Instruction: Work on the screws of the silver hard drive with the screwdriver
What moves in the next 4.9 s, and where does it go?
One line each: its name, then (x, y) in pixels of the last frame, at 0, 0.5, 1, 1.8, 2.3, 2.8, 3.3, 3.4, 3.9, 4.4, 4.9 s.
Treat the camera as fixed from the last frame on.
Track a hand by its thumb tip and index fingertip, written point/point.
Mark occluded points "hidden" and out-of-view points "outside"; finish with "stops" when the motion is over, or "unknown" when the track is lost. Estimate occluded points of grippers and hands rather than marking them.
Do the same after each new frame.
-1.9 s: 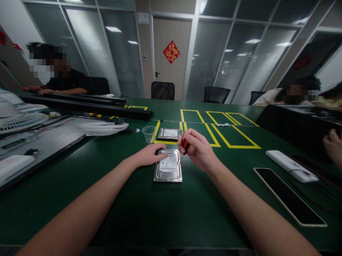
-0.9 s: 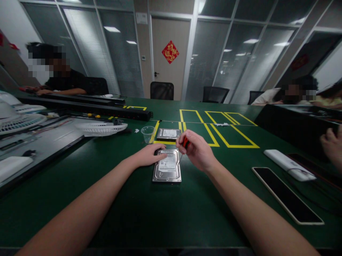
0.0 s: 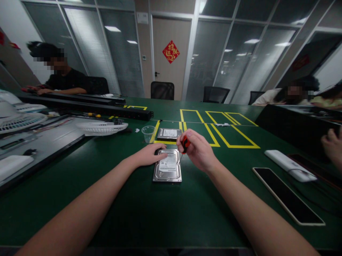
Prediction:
right hand: (186, 133)/(182, 141) (184, 136)/(181, 144) (184, 135)/(180, 144) (181, 137)/(177, 148) (186, 133)/(179, 140) (191, 132)/(186, 141) (187, 135)/(184, 141) (186, 136)/(186, 141) (189, 131)/(182, 139) (185, 136)/(182, 143) (183, 138)/(185, 142)

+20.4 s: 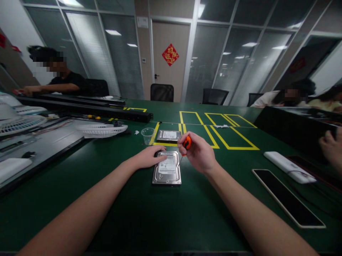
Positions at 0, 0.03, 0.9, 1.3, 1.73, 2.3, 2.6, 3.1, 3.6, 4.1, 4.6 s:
right hand: (190, 132)/(183, 142) (189, 132)/(183, 142) (190, 131)/(184, 143) (186, 135)/(184, 144) (183, 139)/(181, 149) (184, 137)/(181, 148) (191, 132)/(187, 145) (187, 136)/(185, 143) (190, 132)/(183, 141) (187, 134)/(185, 143) (187, 134)/(184, 143)

